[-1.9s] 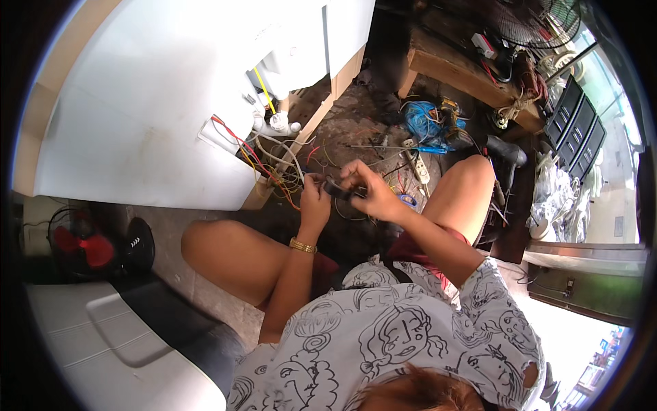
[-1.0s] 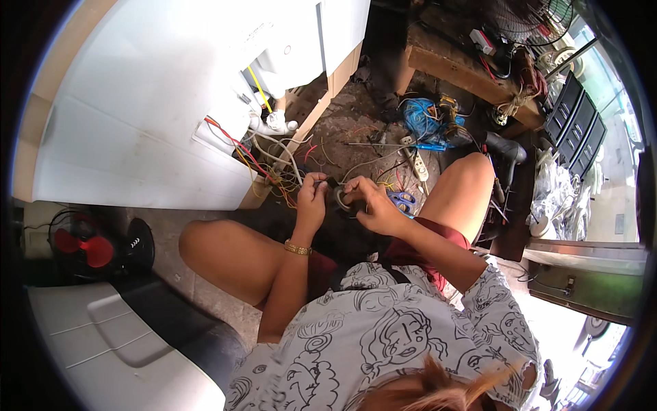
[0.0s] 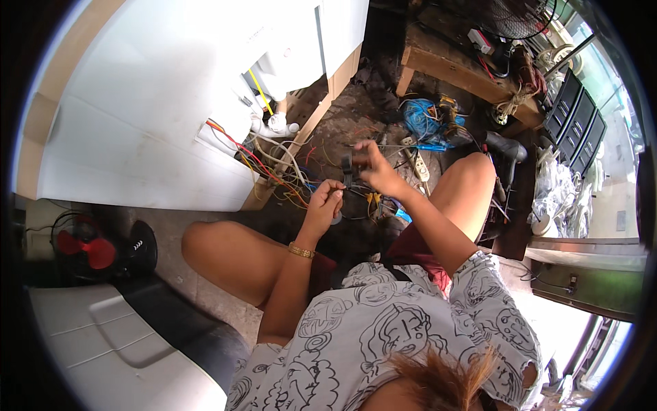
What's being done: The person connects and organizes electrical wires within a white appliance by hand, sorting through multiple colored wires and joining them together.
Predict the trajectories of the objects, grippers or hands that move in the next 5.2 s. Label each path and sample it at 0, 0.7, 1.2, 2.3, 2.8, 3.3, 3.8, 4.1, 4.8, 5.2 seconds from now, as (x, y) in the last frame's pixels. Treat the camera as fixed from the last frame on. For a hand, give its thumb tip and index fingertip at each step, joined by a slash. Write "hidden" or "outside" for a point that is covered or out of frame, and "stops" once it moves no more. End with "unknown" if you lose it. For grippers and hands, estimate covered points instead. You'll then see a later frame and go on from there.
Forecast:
black electrical tape roll: (348, 167) (342, 158) (362, 185) (335, 193) (334, 167) (345, 191) (341, 188) (336, 199) (328, 200) (334, 184)
bundle of multicolored wires: (294, 184) (289, 186) (288, 184) (280, 182) (281, 185) stops
left hand: (341, 191)/(343, 191) (340, 193)/(339, 191) (337, 191)/(340, 189) (324, 182)/(323, 179) (326, 189)/(324, 189) (328, 188)/(330, 187) (331, 190)/(334, 190) (336, 196)/(324, 190) (320, 196)/(327, 192) (338, 182)/(340, 178)
right hand: (362, 176)/(357, 151) (358, 171)/(351, 142) (373, 197)/(362, 174) (363, 214)/(347, 174) (353, 186)/(349, 137) (338, 193)/(340, 184) (336, 191)/(341, 187) (342, 185)/(343, 191) (344, 202)/(349, 203) (350, 204)/(352, 195)

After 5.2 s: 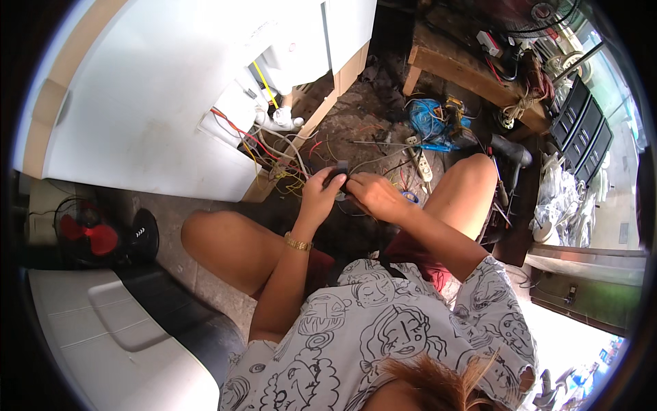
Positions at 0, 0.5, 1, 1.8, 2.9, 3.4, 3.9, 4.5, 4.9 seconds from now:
black electrical tape roll: (337, 177) (359, 201) (342, 182) (346, 194) hidden hidden (360, 199) hidden hidden
left hand: (341, 175)/(343, 171) (339, 168)/(334, 169) (329, 183)/(322, 167) (340, 187)/(341, 182) (335, 182)/(328, 181) (364, 195)/(345, 168) (338, 197)/(336, 192) (337, 203)/(334, 202) (340, 204)/(337, 198)
right hand: (351, 197)/(354, 189) (364, 189)/(365, 180) (359, 201)/(364, 195) (338, 206)/(342, 173) (318, 223)/(309, 205) (347, 192)/(355, 203) (346, 187)/(353, 198) (343, 205)/(348, 200) (344, 200)/(346, 206)

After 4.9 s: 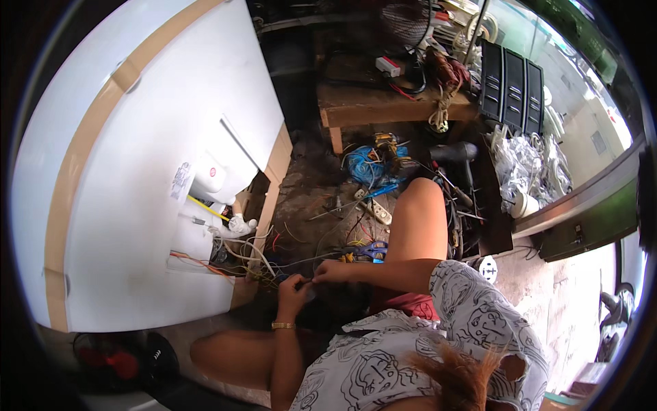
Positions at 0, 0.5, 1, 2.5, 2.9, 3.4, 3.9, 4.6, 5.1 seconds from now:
bundle of multicolored wires: (263, 273) (268, 279) (265, 266) (248, 281) (258, 280) (260, 276) (257, 278) (248, 276) (255, 275)
left hand: (310, 285)/(306, 281) (308, 293)/(308, 288) (296, 273)/(300, 274) (262, 293)/(251, 284) (272, 288)/(276, 284) (272, 285)/(276, 281) (263, 290)/(267, 285) (243, 276)/(239, 268) (242, 269)/(238, 263)
right hand: (312, 281)/(317, 284) (315, 289)/(313, 286) (366, 220)/(370, 217) (265, 282)/(262, 279) (245, 266)/(245, 263) (243, 263)/(244, 259) (247, 248)/(248, 248) (251, 273)/(248, 269) (245, 259)/(240, 260)

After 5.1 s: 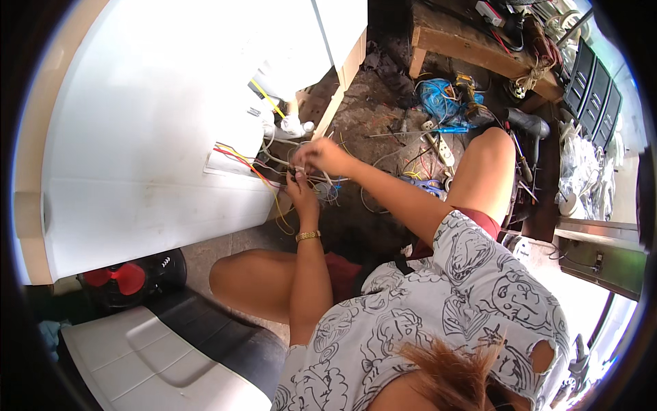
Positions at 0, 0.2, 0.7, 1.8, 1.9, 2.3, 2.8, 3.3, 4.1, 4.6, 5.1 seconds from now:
white sheathed cable: (291, 143) (291, 143) (291, 143) (291, 143) (291, 143) (291, 143) (291, 143) (301, 151) (308, 142) (309, 137) (299, 140)
left hand: (296, 171)/(292, 164) (293, 168)/(301, 166) (291, 175)/(299, 175) (298, 175)/(302, 174) (298, 175)/(302, 174) (293, 176)/(297, 177) (298, 174)/(302, 173) (303, 174)/(303, 170) (291, 174)/(296, 172) stops
right hand: (305, 160)/(299, 161) (347, 167)/(348, 164) (382, 183)/(384, 183) (347, 174)/(344, 169) (348, 176)/(345, 171) (351, 163)/(350, 161) (326, 149)/(328, 150) (312, 170)/(309, 169) (339, 151)/(339, 154) (340, 156)/(335, 148) (332, 174)/(326, 169)

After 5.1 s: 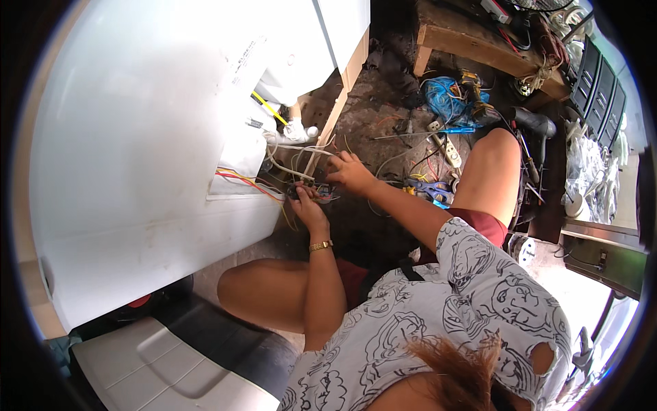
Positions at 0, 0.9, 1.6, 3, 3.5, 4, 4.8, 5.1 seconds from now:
left hand: (299, 185)/(303, 182) (306, 181)/(310, 173) (308, 182)/(307, 175) (301, 181)/(305, 180) (305, 180)/(307, 177) (313, 180)/(307, 174) stops
right hand: (338, 180)/(331, 176) (323, 178)/(322, 174) (304, 186)/(302, 179) (323, 174)/(320, 169) (327, 175)/(324, 168) (315, 179)/(319, 175) (346, 164)/(345, 159) (342, 192)/(341, 185)

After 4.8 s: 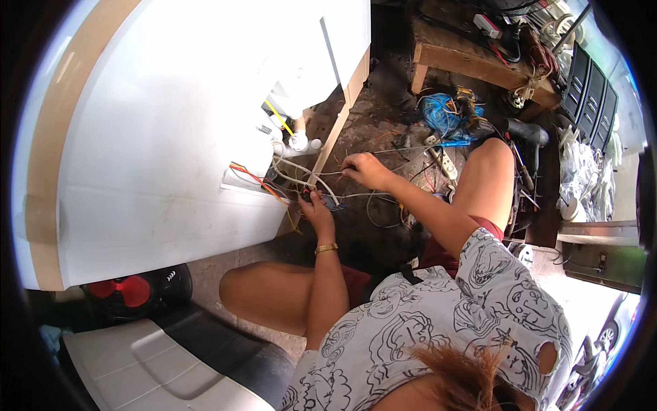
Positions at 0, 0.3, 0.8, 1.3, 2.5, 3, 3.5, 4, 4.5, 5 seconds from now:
white sheathed cable: (314, 177) (314, 177) (314, 177) (304, 174) (329, 147) stops
left hand: (311, 190)/(310, 187) (312, 190)/(312, 186) (312, 189)/(312, 186) (307, 192)/(309, 187) (306, 192)/(308, 190) (310, 189)/(311, 185) (306, 189)/(306, 183) (317, 184)/(304, 176) (326, 192)/(301, 181) (302, 170)/(260, 179)
right hand: (344, 173)/(344, 169) (341, 200)/(340, 194) (322, 173)/(319, 172) (317, 188)/(313, 188) (346, 160)/(341, 146) (320, 192)/(319, 189) (316, 195)/(313, 189) (322, 198)/(314, 189) (319, 188)/(316, 183) (323, 174)/(324, 176)

